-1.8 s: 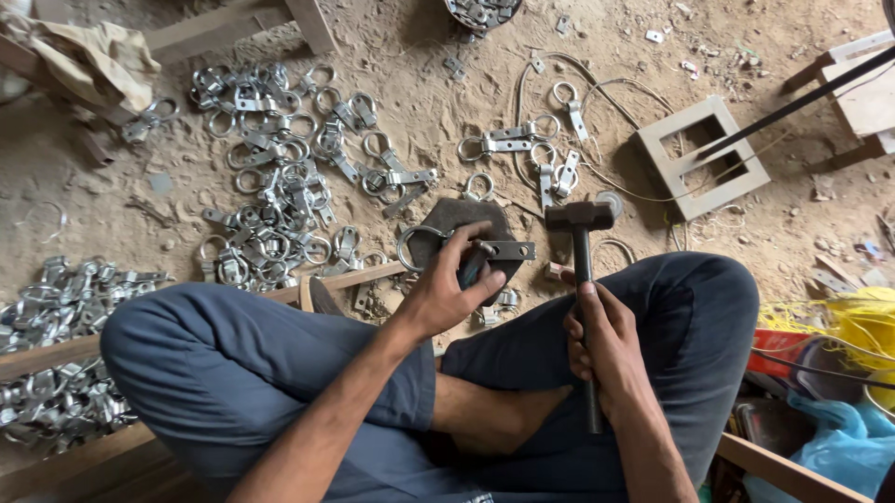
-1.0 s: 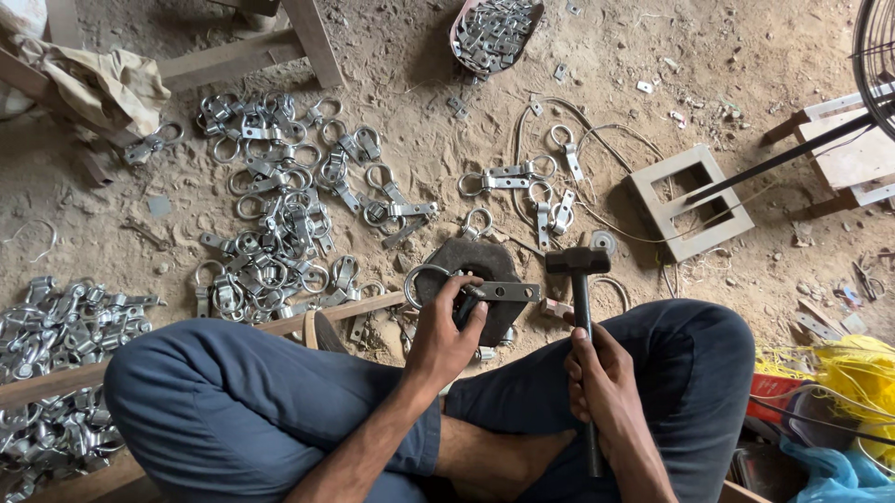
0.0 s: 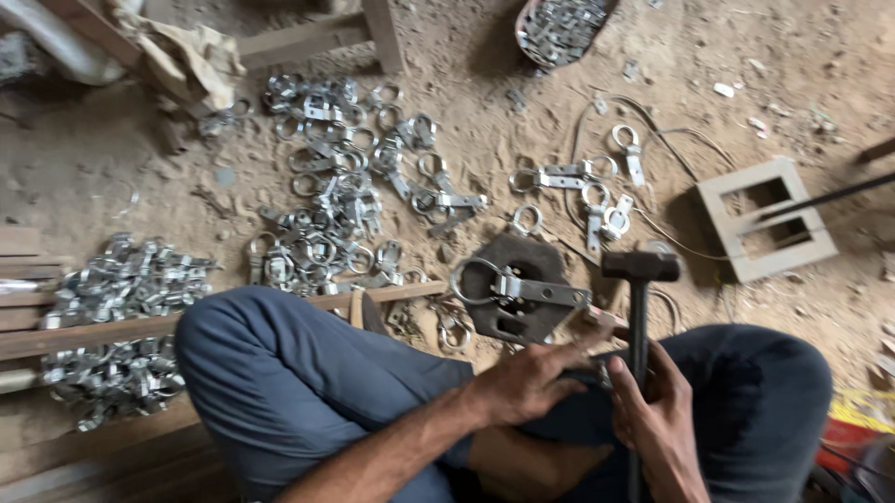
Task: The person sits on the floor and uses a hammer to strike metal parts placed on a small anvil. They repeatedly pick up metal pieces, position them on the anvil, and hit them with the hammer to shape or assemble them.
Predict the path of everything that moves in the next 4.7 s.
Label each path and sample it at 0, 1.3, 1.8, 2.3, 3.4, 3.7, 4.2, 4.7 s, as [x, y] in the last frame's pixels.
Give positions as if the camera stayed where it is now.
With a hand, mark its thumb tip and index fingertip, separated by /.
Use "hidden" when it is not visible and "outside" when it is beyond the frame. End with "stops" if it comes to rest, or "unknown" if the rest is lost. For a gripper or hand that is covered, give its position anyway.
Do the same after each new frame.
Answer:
dark-handled hammer: [639, 319] [644, 324] [647, 340] [648, 355] [653, 331] [650, 320] stops
steel chisel: [587, 372] [576, 372] [579, 381] [578, 392] [588, 380] [584, 371] stops
metal strap bracket with ring: [520, 288] [513, 294] [512, 305] [513, 302] [482, 241] [491, 243] [497, 244] [503, 253]
left hand: [588, 393]/[613, 321] [511, 361]/[479, 241] [510, 373]/[471, 254] [516, 365]/[471, 253] [520, 287]/[470, 235] [500, 286]/[466, 235] [494, 285]/[468, 238] [496, 285]/[481, 247]
right hand: [613, 363]/[615, 342] [604, 369]/[619, 344] [613, 381]/[621, 355] [609, 394]/[621, 363] [619, 381]/[626, 347] [618, 376]/[625, 346] [618, 373]/[630, 341] [623, 373]/[637, 346]

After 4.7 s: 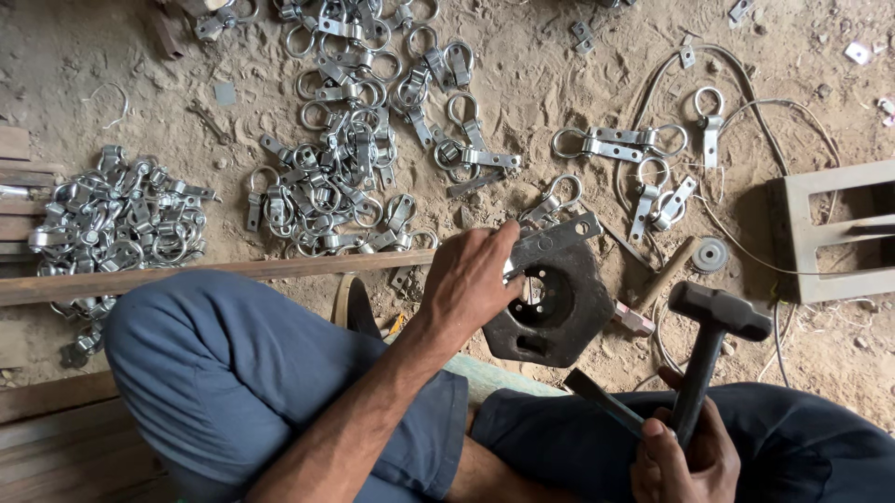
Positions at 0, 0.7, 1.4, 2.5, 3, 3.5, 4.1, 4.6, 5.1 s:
dark-handled hammer: [702, 363] [706, 392] [704, 414] [701, 400] [698, 416] [740, 337] [673, 244] [680, 238] [662, 243]
steel chisel: [608, 402] [608, 421] [607, 433] [607, 422] [605, 435] [636, 385] [612, 321] [611, 313] [608, 315]
metal strap bracket with ring: [534, 245] [537, 244] [533, 248] [547, 305] [537, 318] [524, 316] [493, 298] stops
left hand: [518, 278]/[509, 232] [524, 276]/[518, 220] [518, 270]/[518, 228] [530, 327]/[533, 267] [547, 398]/[578, 335] [621, 401]/[638, 368] [597, 334]/[594, 297] [591, 325]/[582, 300] [592, 325]/[585, 296]
right hand: [650, 419]/[671, 383] [650, 435]/[663, 393] [650, 448]/[661, 411] [648, 441]/[666, 400] [643, 451]/[671, 403] [678, 378]/[706, 330] [638, 318]/[648, 253] [647, 300]/[656, 244] [630, 309]/[641, 252]

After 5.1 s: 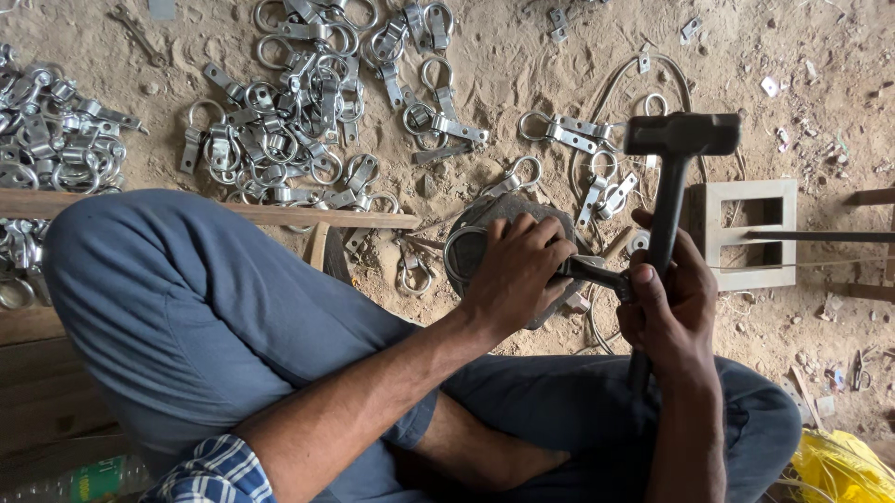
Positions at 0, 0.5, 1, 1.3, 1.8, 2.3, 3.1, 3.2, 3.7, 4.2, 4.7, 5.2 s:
dark-handled hammer: [667, 205] [656, 203] [648, 207] [655, 208] [653, 210] [655, 210] [649, 211] [648, 208] [703, 233] [668, 367] [637, 373] [714, 449]
steel chisel: [596, 274] [594, 274] [592, 273] [595, 273] [597, 274] [600, 274] [598, 275] [599, 275] [607, 281] [597, 279] [585, 294] [561, 211]
metal strap bracket with ring: [482, 253] [483, 253] [482, 252] [482, 253] [485, 254] [486, 253] [498, 256] [498, 256] [498, 256] [498, 256] [498, 256] [545, 261]
left hand: [572, 285]/[567, 258] [574, 284]/[567, 259] [576, 279]/[565, 262] [573, 277]/[567, 260] [578, 282]/[570, 259] [568, 266]/[565, 264] [586, 291]/[599, 250] [586, 291]/[608, 256] [588, 298]/[604, 268] [596, 296]/[609, 268] [595, 301]/[607, 272] [575, 237]/[569, 233]
right hand: [635, 264]/[638, 215] [633, 267]/[629, 216] [631, 273]/[622, 217] [638, 270]/[632, 216] [639, 268]/[629, 217] [646, 266]/[630, 217] [641, 266]/[628, 217] [638, 266]/[627, 215] [695, 278]/[669, 243] [645, 423]/[680, 388] [615, 427]/[637, 404] [721, 498]/[673, 459]

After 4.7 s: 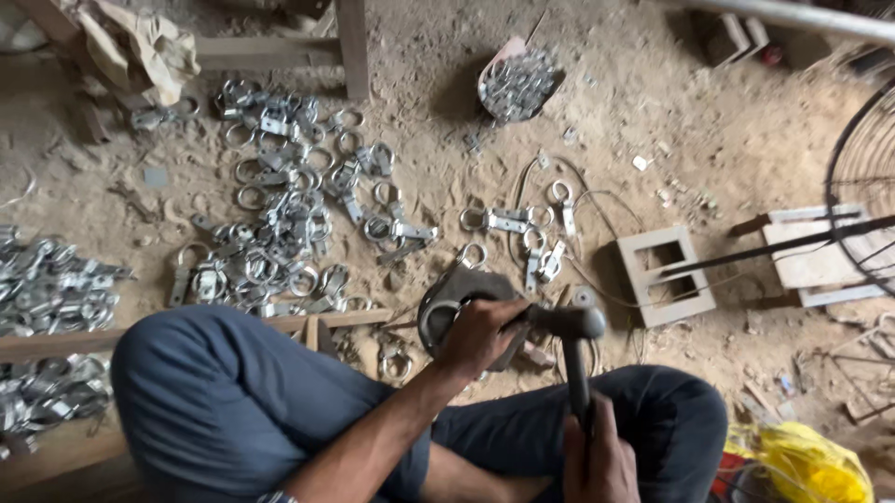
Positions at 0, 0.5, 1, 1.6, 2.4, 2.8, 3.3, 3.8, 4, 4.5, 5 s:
dark-handled hammer: [576, 369] [659, 422] [655, 423] [651, 407] [651, 394] [652, 389] [655, 392] [649, 367] [809, 463] [611, 408] [644, 403]
steel chisel: [523, 317] [485, 256] [418, 265] [489, 265] [485, 292] [492, 295] [518, 308] [521, 310] [524, 307] [513, 302] [492, 290]
metal strap bracket with ring: [459, 317] [490, 302] [472, 315] [485, 309] [483, 304] [484, 299] [462, 295] [462, 295] [462, 295] [462, 295] [482, 299]
left hand: [531, 321]/[534, 297] [498, 272]/[496, 272] [415, 307]/[398, 270] [506, 286]/[504, 283] [514, 305]/[512, 295] [517, 305]/[517, 292] [524, 319]/[531, 297] [520, 320]/[528, 297] [521, 321]/[525, 299] [521, 314]/[518, 303] [518, 303]/[518, 291]
right hand: [571, 416]/[584, 396] [674, 461]/[634, 443] [673, 459]/[633, 440] [671, 442]/[631, 430] [672, 429]/[629, 424] [670, 426]/[630, 412] [671, 419]/[631, 408] [650, 422]/[659, 396] [660, 412]/[663, 414] [620, 454]/[596, 446] [656, 429]/[616, 424]

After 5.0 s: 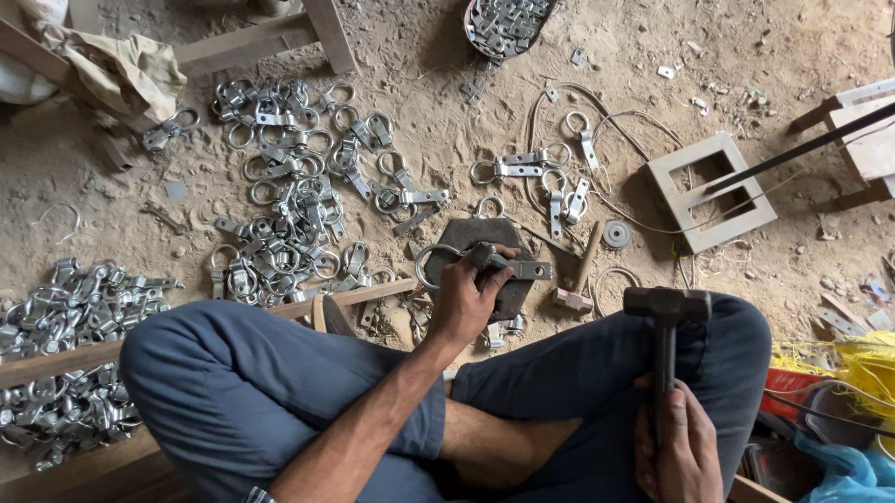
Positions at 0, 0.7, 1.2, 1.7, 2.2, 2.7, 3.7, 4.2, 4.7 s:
dark-handled hammer: [666, 356] [658, 346] [661, 347] [659, 344] [860, 403] [660, 338] [699, 347] [698, 353] [614, 329]
steel chisel: [485, 258] [497, 259] [500, 260] [518, 262] [533, 263] [521, 265] [491, 249] [518, 266] [532, 269]
metal strap bracket with ring: [485, 268] [481, 264] [479, 263] [468, 260] [468, 260] [468, 260] [493, 260] [470, 260] [470, 260]
left hand: [513, 268]/[513, 256] [525, 270]/[524, 258] [523, 272]/[523, 260] [528, 274]/[524, 258] [530, 274]/[531, 263] [525, 277]/[532, 266] [523, 264]/[521, 251] [523, 279]/[522, 262] [527, 280]/[532, 257]
right hand: [678, 384]/[637, 381] [670, 373]/[632, 376] [673, 368]/[633, 375] [667, 372]/[631, 376] [699, 367]/[714, 349] [666, 391]/[651, 377] [715, 388]/[674, 380] [726, 390]/[677, 386] [625, 369]/[614, 351]

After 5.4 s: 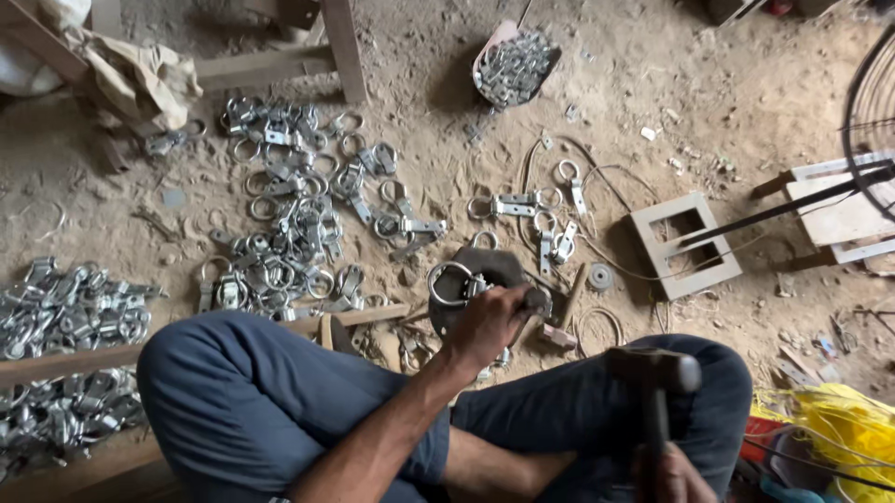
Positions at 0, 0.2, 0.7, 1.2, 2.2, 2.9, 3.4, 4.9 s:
dark-handled hammer: [654, 412] [685, 425] [680, 408] [683, 408] [652, 400] [827, 413] [660, 414] [666, 418]
steel chisel: [530, 300] [502, 277] [503, 279] [511, 285] [527, 296] [539, 297] [514, 284] [511, 276]
metal strap bracket with ring: [477, 286] [499, 294] [491, 289] [495, 288] [485, 280] [485, 280] [485, 280] [495, 274]
left hand: [533, 312]/[532, 292] [521, 293]/[516, 292] [524, 298]/[522, 291] [533, 301]/[530, 294] [535, 308]/[535, 292] [537, 306]/[540, 292] [531, 297]/[533, 286] [532, 289]/[530, 279]
right hand: [664, 441]/[662, 428] [693, 467]/[700, 457] [685, 454]/[686, 440] [687, 456]/[709, 439] [668, 443]/[642, 442] [708, 408]/[702, 396] [676, 438]/[674, 428] [679, 450]/[658, 451]

